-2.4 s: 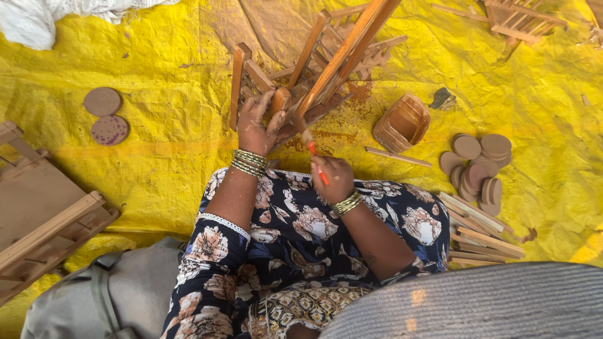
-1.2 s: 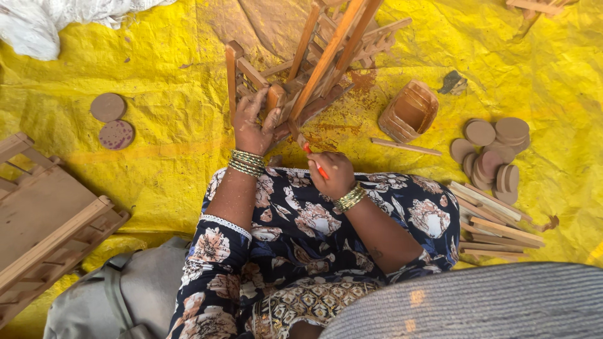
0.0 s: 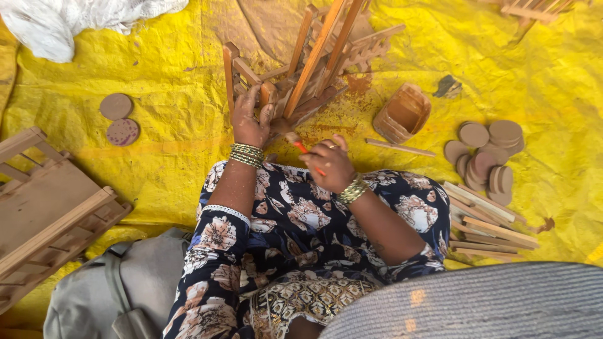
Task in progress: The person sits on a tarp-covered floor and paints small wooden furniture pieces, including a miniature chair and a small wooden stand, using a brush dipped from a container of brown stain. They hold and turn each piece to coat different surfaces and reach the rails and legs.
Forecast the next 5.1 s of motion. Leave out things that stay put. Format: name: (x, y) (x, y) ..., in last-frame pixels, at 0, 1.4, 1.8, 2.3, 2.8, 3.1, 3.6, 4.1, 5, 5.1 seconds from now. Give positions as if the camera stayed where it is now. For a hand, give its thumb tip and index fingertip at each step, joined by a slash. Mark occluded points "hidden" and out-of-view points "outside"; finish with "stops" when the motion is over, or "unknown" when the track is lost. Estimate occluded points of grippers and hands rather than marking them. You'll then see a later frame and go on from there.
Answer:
orange-handled paintbrush: (301, 147) (334, 122) (330, 124) (332, 119) (332, 125) (295, 141) (294, 148) (293, 151) (307, 108) (308, 118)
left hand: (270, 104)/(259, 84) (269, 116)/(258, 87) (267, 114)/(254, 92) (268, 114)/(253, 90) (271, 108)/(259, 85) (270, 109)/(261, 83) (262, 121)/(259, 81) (257, 125)/(260, 83) (267, 118)/(253, 80) (266, 119)/(252, 81)
right hand: (310, 161)/(305, 160) (336, 141)/(336, 135) (334, 137)/(333, 133) (335, 134)/(333, 128) (330, 146)/(330, 135) (302, 159)/(299, 149) (301, 165)/(298, 152) (299, 167)/(296, 155) (311, 132)/(313, 115) (310, 139)/(311, 124)

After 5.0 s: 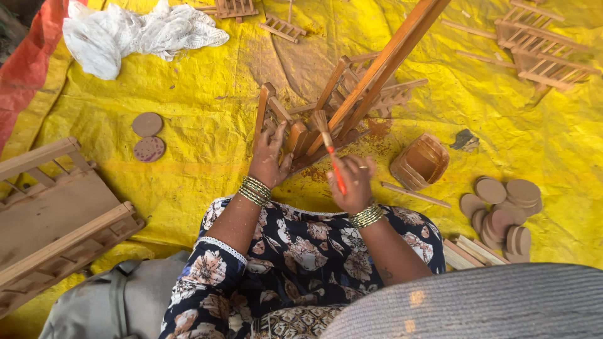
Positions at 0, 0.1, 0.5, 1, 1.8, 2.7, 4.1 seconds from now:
orange-handled paintbrush: (331, 151) (330, 160) (394, 147) (376, 152) (398, 140) (368, 144) outside
right hand: (331, 175)/(335, 158) (330, 181)/(332, 166) (385, 169)/(395, 154) (376, 163)/(378, 150) (388, 162)/(400, 143) (376, 164)/(373, 147) (587, 15)/(587, 16)

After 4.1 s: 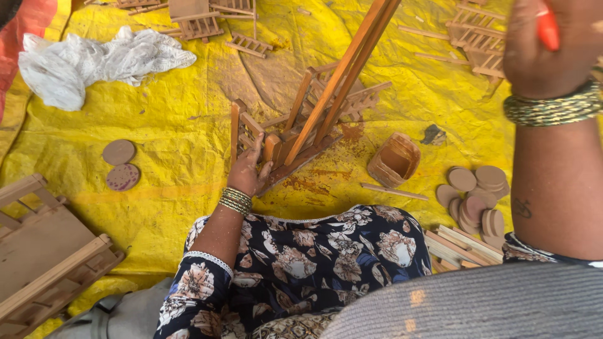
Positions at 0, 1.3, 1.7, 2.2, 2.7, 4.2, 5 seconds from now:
orange-handled paintbrush: (545, 21) hidden (468, 24) (507, 15) (423, 57) (347, 134) (363, 129)
left hand: (270, 163)/(260, 129) (271, 161)/(257, 128) (269, 159)/(253, 128) (268, 161)/(250, 129) (267, 164)/(249, 131) (265, 175)/(258, 155) (265, 174)/(257, 153)

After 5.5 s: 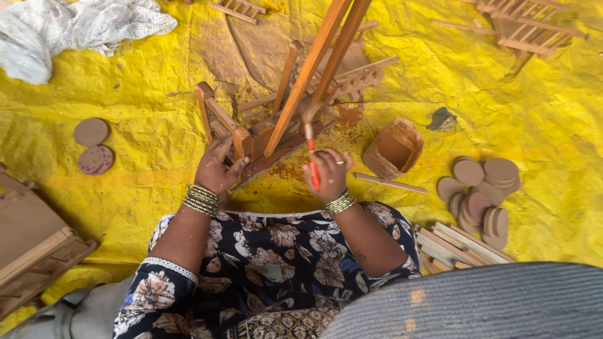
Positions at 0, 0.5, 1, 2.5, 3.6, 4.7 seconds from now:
orange-handled paintbrush: (311, 145) (306, 157) (296, 158) (314, 146) (297, 165) (322, 152)
right hand: (306, 164)/(311, 153) (306, 169)/(307, 164) (295, 175)/(296, 161) (311, 167)/(315, 151) (303, 181)/(300, 169) (320, 168)/(320, 158)

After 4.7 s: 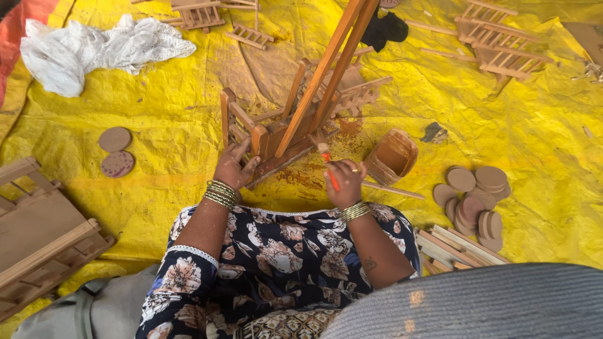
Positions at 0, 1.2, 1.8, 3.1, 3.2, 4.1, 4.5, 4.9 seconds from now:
orange-handled paintbrush: (327, 159) (296, 178) (332, 156) (348, 151) (342, 153) (330, 167) (359, 155) (326, 171)
left hand: (258, 159)/(250, 137) (257, 161)/(249, 138) (257, 162)/(250, 139) (261, 132)/(248, 123) (258, 132)/(244, 123) (251, 136)/(238, 120) (253, 136)/(238, 119) (253, 138)/(217, 112)
right hand: (325, 174)/(325, 165) (301, 193)/(301, 185) (338, 162)/(340, 157) (354, 156)/(352, 151) (348, 161)/(347, 155) (341, 174)/(338, 170) (365, 164)/(361, 159) (337, 177)/(333, 175)

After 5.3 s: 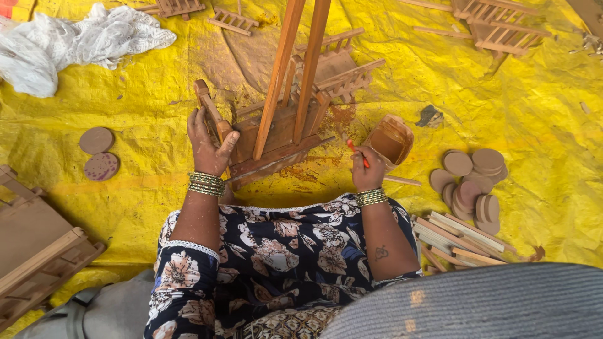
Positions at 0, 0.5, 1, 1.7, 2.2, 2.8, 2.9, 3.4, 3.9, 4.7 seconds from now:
orange-handled paintbrush: (351, 145) (318, 164) (404, 139) (407, 146) (403, 154) (389, 151) (401, 143) (377, 91) (377, 92) (344, 95)
left hand: (239, 132)/(203, 108) (239, 133)/(205, 109) (240, 132)/(207, 108) (241, 133)/(208, 109) (240, 133)/(207, 109) (243, 132)/(209, 108) (243, 132)/(209, 109) (241, 132)/(209, 108) (235, 132)/(202, 109) (226, 141)/(199, 112)
right hand: (358, 155)/(353, 150) (332, 167)/(327, 166) (401, 145)/(403, 142) (420, 144)/(418, 142) (404, 145)/(406, 145) (401, 143)/(400, 145) (412, 141)/(407, 139) (402, 84)/(391, 90) (401, 95)/(391, 98) (357, 103)/(351, 99)

